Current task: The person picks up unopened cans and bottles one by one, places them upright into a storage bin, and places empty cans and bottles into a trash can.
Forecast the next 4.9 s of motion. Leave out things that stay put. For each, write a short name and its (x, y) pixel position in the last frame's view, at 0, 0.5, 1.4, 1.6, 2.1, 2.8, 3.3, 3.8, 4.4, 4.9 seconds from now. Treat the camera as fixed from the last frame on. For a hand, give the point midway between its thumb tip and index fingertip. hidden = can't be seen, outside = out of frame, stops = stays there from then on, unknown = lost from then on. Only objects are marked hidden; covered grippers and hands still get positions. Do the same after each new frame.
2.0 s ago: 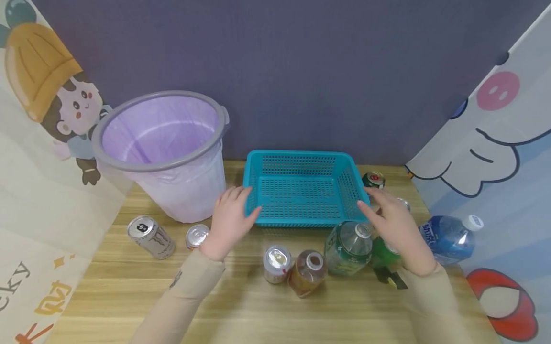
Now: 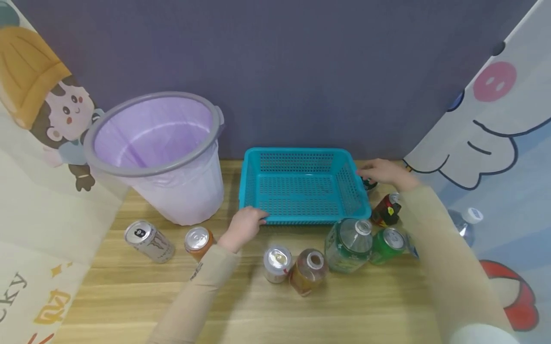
right hand: (360, 171) (366, 169) (379, 170) (379, 171) (376, 174) (373, 176) stops

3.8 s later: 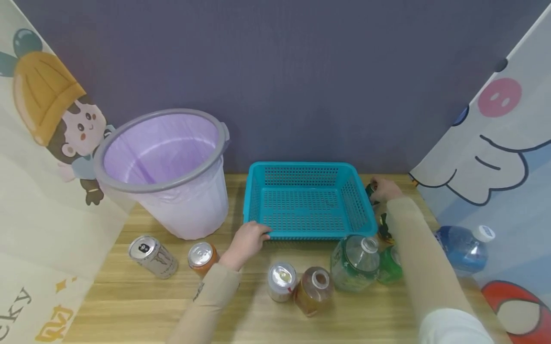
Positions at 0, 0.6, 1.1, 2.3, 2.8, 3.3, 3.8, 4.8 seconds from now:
dark green and white can: (372, 192) (371, 192) (372, 192) (377, 192) (377, 190) (379, 188) (381, 182) (377, 178)
right hand: (377, 192) (376, 191) (377, 192) (382, 190) (382, 183) (384, 181) (386, 175) (381, 171)

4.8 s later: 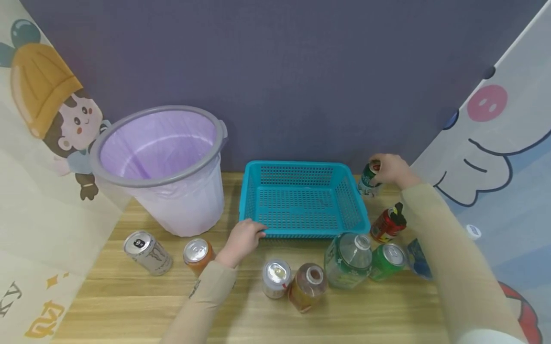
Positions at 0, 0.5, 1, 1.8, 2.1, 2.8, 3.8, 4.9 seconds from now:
dark green and white can: (369, 178) (358, 177) (349, 178) (340, 185) (335, 189) (330, 192) stops
right hand: (374, 171) (362, 169) (353, 171) (343, 178) (339, 181) (332, 185) (329, 187) (328, 187)

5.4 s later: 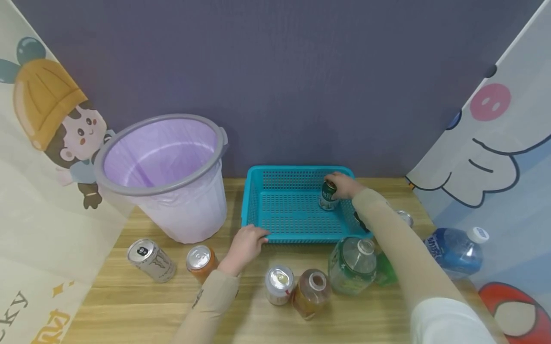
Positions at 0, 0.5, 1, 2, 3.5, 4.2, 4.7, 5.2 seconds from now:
right hand: (330, 188) (327, 188) (327, 187) (333, 181) (360, 194) (368, 203) (373, 207) (378, 213)

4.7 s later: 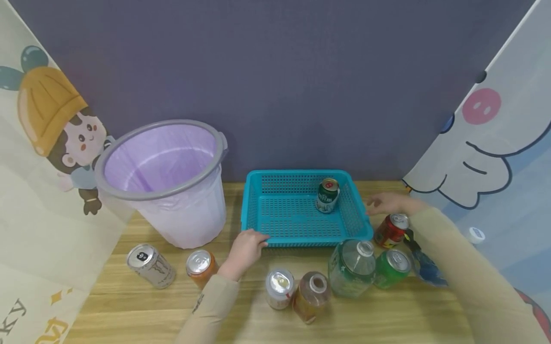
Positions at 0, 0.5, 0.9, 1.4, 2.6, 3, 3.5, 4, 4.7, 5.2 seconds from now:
right hand: (370, 209) (375, 215) (384, 219) (388, 222) (393, 229) (393, 229) (393, 228) (394, 228) (398, 227) (396, 218)

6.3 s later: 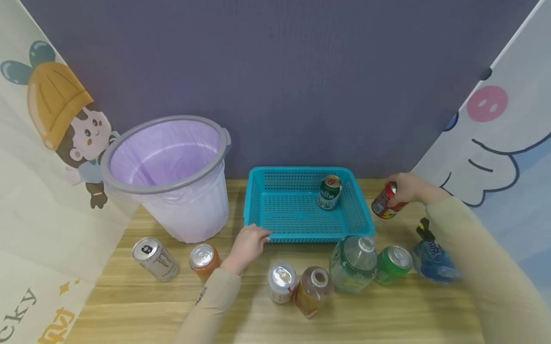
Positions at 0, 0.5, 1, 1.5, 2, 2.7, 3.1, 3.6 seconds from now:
red can: (388, 201) (379, 196) (365, 197) (349, 205) (343, 209) (340, 215) stops
right hand: (392, 195) (382, 191) (368, 193) (353, 201) (347, 206) (344, 212) stops

